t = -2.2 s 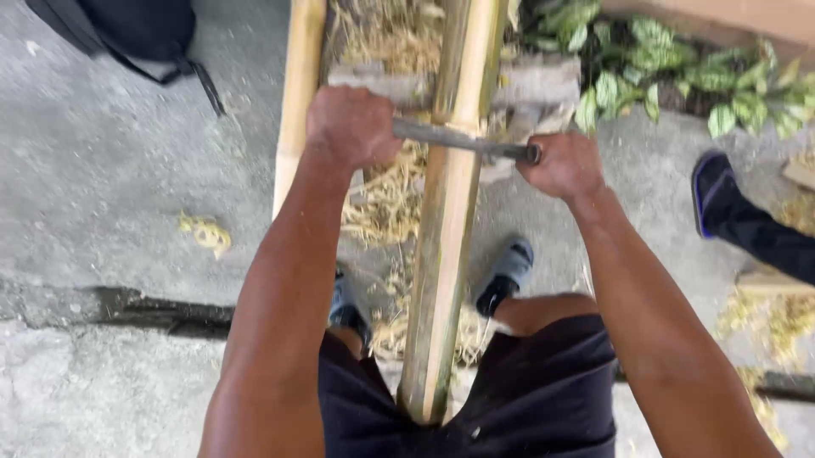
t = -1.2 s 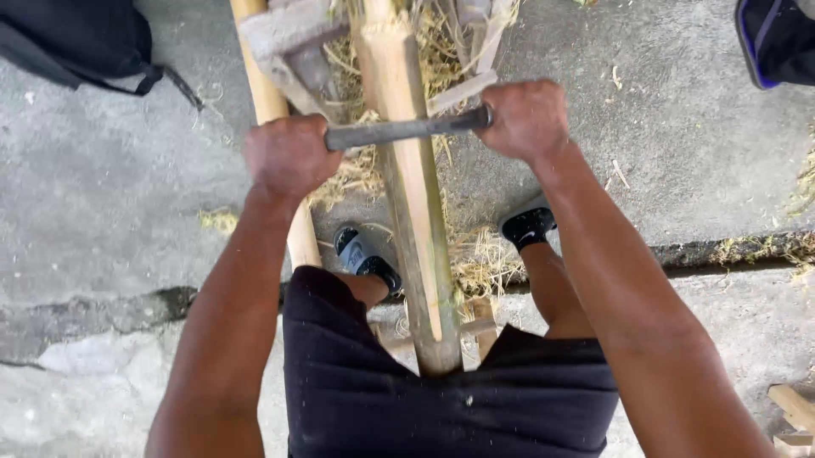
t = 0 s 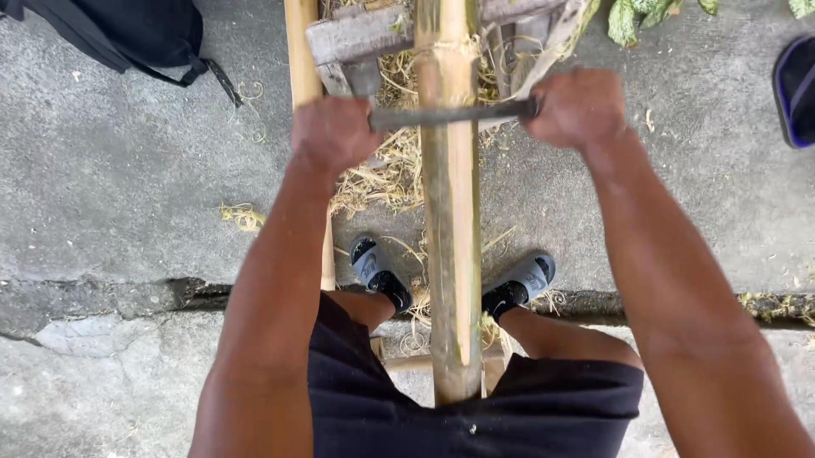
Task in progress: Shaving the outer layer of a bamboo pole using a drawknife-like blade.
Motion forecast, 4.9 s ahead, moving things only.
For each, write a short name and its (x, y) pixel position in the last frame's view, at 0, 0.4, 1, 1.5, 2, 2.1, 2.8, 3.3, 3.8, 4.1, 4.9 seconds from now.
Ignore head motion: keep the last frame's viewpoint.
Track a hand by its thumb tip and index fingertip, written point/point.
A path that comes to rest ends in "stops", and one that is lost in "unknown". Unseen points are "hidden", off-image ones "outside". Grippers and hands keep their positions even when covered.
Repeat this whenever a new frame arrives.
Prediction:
metal drawknife blade: (452, 114) (457, 108) (481, 323) (455, 180) (449, 130) (451, 157) (461, 269) (456, 281) (459, 73) (461, 233) (462, 82)
left hand: (380, 128)/(359, 130) (376, 112)/(360, 107) (418, 322)/(407, 317) (382, 194)/(370, 180) (367, 135)/(348, 133) (373, 167)/(359, 167) (395, 283)/(383, 274) (388, 279)/(371, 278) (367, 93)/(364, 80) (393, 231)/(381, 230) (377, 95)/(363, 89)
right hand: (523, 115)/(550, 123) (528, 115)/(545, 127) (534, 333)/(554, 325) (525, 179)/(534, 180) (510, 140)/(530, 136) (517, 166)/(537, 169) (535, 272)/(537, 264) (529, 282)/(537, 271) (531, 91)/(544, 83) (511, 224)/(544, 237) (533, 95)/(553, 99)

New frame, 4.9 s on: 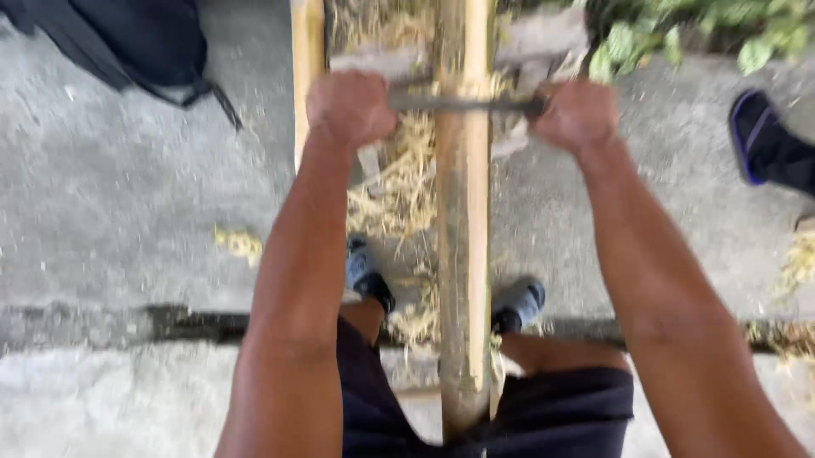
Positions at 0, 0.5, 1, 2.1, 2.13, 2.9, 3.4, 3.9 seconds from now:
metal drawknife blade: (463, 103) (471, 343) (461, 266) (471, 316) (470, 300) (457, 212) (472, 248) (467, 111)
left hand: (384, 114)/(371, 109) (410, 330)/(395, 332) (398, 269)/(378, 273) (398, 311)/(386, 311) (398, 296)/(386, 295) (383, 216)/(373, 218) (403, 251)/(388, 251) (386, 115)/(377, 111)
right hand: (529, 115)/(547, 119) (532, 336)/(530, 328) (527, 266)/(533, 266) (525, 314)/(536, 305) (525, 296)/(538, 290) (525, 208)/(536, 216) (537, 245)/(543, 249) (531, 127)/(543, 125)

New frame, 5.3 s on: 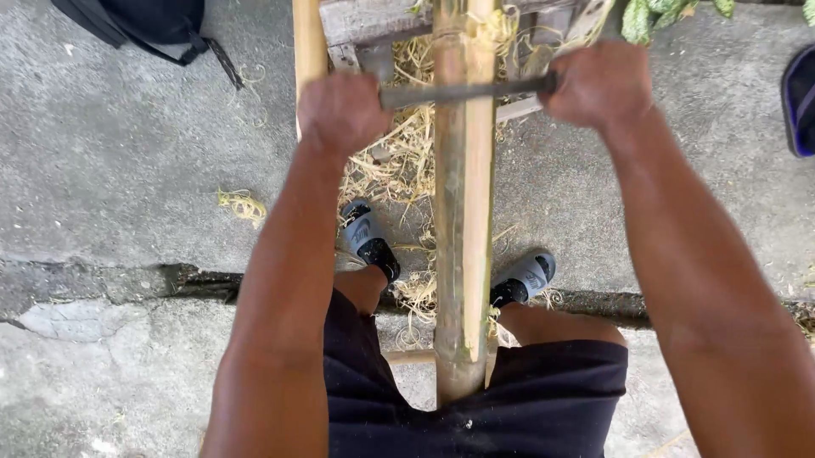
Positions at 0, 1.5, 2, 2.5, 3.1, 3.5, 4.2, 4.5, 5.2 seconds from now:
metal drawknife blade: (465, 90) (465, 230) (460, 298) (467, 75) (473, 339) (487, 197) (483, 121) (481, 237) (476, 130)
left hand: (387, 100)/(368, 105) (397, 246)/(387, 238) (391, 303)/(376, 303) (380, 75)/(372, 68) (411, 346)/(402, 337) (410, 194)/(396, 191) (400, 121)/(383, 121) (404, 247)/(399, 237) (394, 134)/(388, 130)
right hand: (536, 96)/(558, 91) (527, 236)/(537, 241) (536, 279)/(545, 297) (542, 93)/(558, 106) (535, 336)/(542, 335) (538, 197)/(558, 210) (549, 127)/(564, 144) (546, 236)/(558, 245) (544, 136)/(550, 138)

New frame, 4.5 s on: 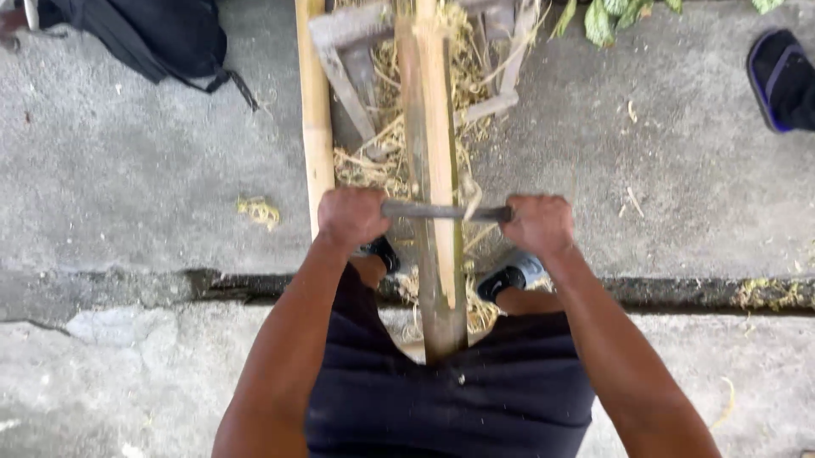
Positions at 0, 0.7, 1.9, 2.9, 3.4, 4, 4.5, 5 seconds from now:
metal drawknife blade: (446, 211) (437, 125) (429, 138) (438, 56) (451, 59) (420, 104) (426, 191) (419, 166)
left hand: (379, 219)/(376, 212) (368, 130)/(365, 129) (363, 146)/(352, 153) (364, 67)/(358, 61) unknown
right hand: (504, 209)/(516, 218) (495, 128)/(502, 129) (486, 137)/(502, 149) (501, 51)/(517, 67) (513, 32)/(522, 45) (476, 103)/(494, 103) (469, 207)/(489, 216) (463, 183)/(485, 196)

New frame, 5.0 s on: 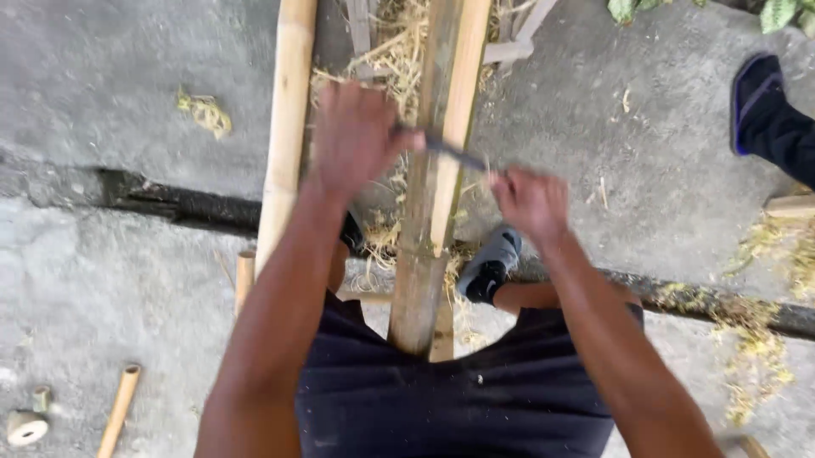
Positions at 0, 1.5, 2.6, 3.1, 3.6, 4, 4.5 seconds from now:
metal drawknife blade: (451, 151) (445, 168) (441, 232) (437, 284) (449, 286) (449, 203) (442, 148)
left hand: (426, 153)/(383, 138) (422, 177)/(381, 168) (413, 221)/(381, 209) (411, 265)/(384, 258) (426, 274)/(399, 261) (422, 207)/(386, 198) (411, 153)/(374, 146)
right hand: (492, 183)/(507, 200) (487, 200)/(501, 222) (487, 243)/(502, 258) (480, 295)/(502, 309) (487, 305)/(500, 299) (485, 227)/(504, 244) (480, 172)/(504, 191)

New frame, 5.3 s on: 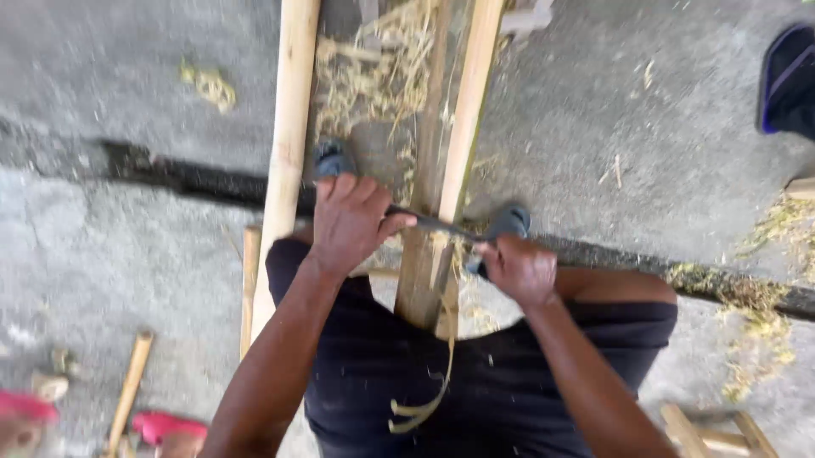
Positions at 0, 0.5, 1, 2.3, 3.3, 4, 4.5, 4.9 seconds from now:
metal drawknife blade: (441, 225) (458, 109) (460, 115) (452, 248) (460, 183) (440, 292) (429, 335) (444, 221)
left hand: (416, 215)/(383, 199) (432, 109)/(390, 91) (437, 112)/(388, 105) (423, 237)/(383, 234) (436, 187)/(392, 174) (412, 293)/(382, 289) (402, 339)/(373, 342) (393, 230)/(369, 225)
right hand: (482, 239)/(506, 255) (494, 145)/(512, 166) (503, 140)/(519, 161) (492, 244)/(509, 261) (505, 198)/(513, 217) (473, 301)/(491, 302) (467, 339)/(484, 341) (492, 231)/(501, 231)

